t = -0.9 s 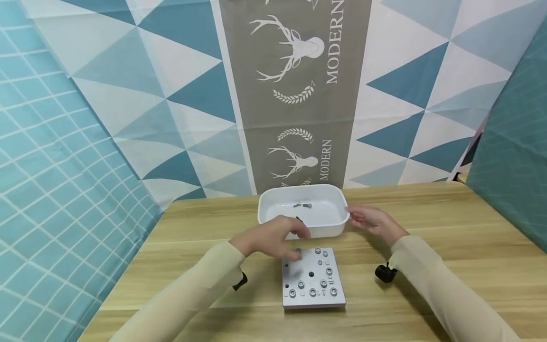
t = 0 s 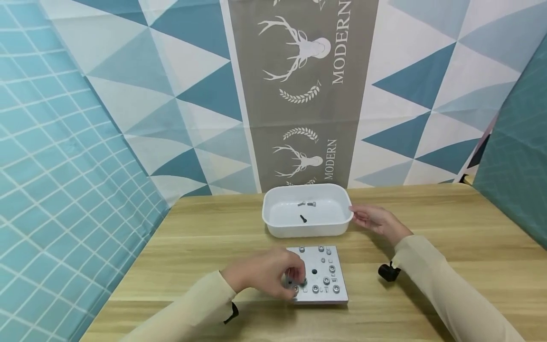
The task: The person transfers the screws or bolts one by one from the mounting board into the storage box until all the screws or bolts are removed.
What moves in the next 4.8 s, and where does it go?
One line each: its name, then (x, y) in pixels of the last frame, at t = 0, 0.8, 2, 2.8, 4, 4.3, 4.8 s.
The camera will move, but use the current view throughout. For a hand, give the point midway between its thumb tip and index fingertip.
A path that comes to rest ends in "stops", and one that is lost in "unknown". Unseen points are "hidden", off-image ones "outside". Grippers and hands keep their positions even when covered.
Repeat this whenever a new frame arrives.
silver socket-head bolt: (295, 292) (295, 289) (295, 285) (294, 269) hidden hidden (283, 221)
left hand: (291, 291) (290, 296) (289, 289) (287, 272) (277, 239) (276, 228) (280, 217)

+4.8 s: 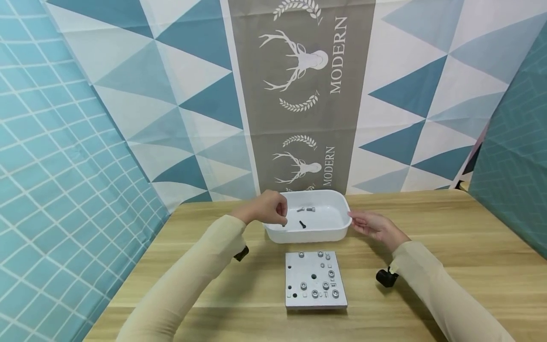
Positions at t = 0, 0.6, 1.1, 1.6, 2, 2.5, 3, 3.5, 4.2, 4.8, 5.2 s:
silver socket-head bolt: (283, 225) (289, 214) (291, 210) (293, 208) (295, 208) (297, 209) (310, 212) stops
left hand: (279, 221) (285, 211) (287, 206) (289, 205) (290, 205) (292, 206) (291, 203) (292, 210) (295, 236) (305, 264) (310, 295)

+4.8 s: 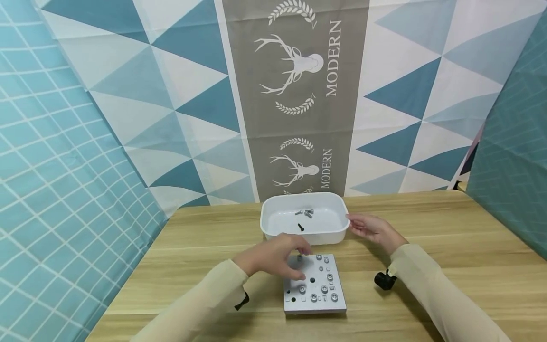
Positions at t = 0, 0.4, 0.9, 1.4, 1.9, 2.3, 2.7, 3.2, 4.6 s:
silver socket-head bolt: (314, 297) (314, 297) (314, 297) (315, 298) (315, 296) (314, 296) (313, 294) (309, 287) (295, 260)
left hand: (304, 268) (310, 299) (311, 304) (310, 303) (310, 302) (310, 301) (307, 298) (302, 292) (291, 261)

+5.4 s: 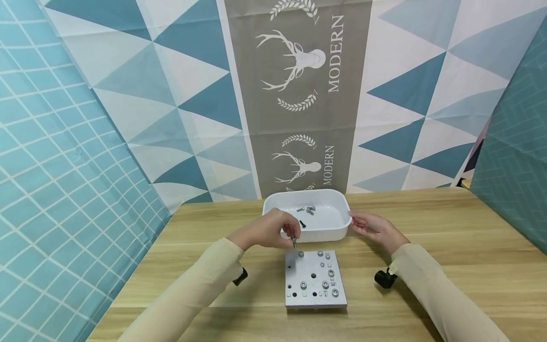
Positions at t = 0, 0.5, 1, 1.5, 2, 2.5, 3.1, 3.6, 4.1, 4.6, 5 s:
silver socket-head bolt: (294, 242) (293, 231) (290, 220) (288, 214) (290, 203) (292, 197) (294, 199) (295, 201) (299, 228) stops
left hand: (289, 243) (288, 232) (285, 220) (283, 213) (285, 201) (289, 195) (289, 196) (291, 199) (293, 201) (295, 210) (291, 218)

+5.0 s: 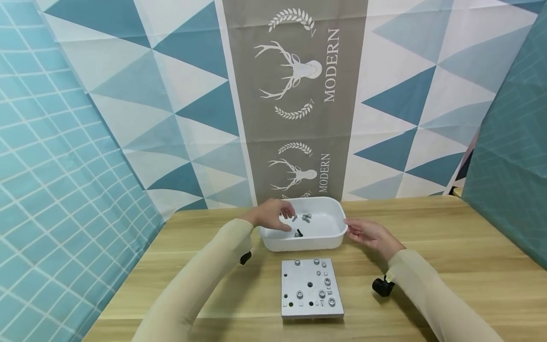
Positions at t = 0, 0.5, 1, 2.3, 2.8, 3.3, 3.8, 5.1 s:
small silver screw: (318, 273) (318, 273) (318, 273) (318, 273) (320, 272) (320, 271) (320, 270) (305, 243)
left hand: (288, 225) (291, 239) (296, 249) (314, 277) (317, 276) (317, 274) (316, 273) (300, 241)

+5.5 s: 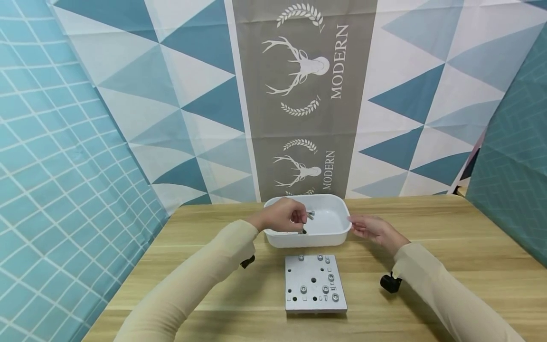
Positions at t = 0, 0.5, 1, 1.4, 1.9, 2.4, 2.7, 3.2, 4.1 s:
small silver screw: (303, 229) (296, 225) (290, 221) (291, 217) (294, 213) (296, 210) (297, 220) stops
left hand: (298, 226) (291, 222) (285, 218) (287, 214) (290, 209) (291, 206) (290, 208) (292, 218) (320, 253)

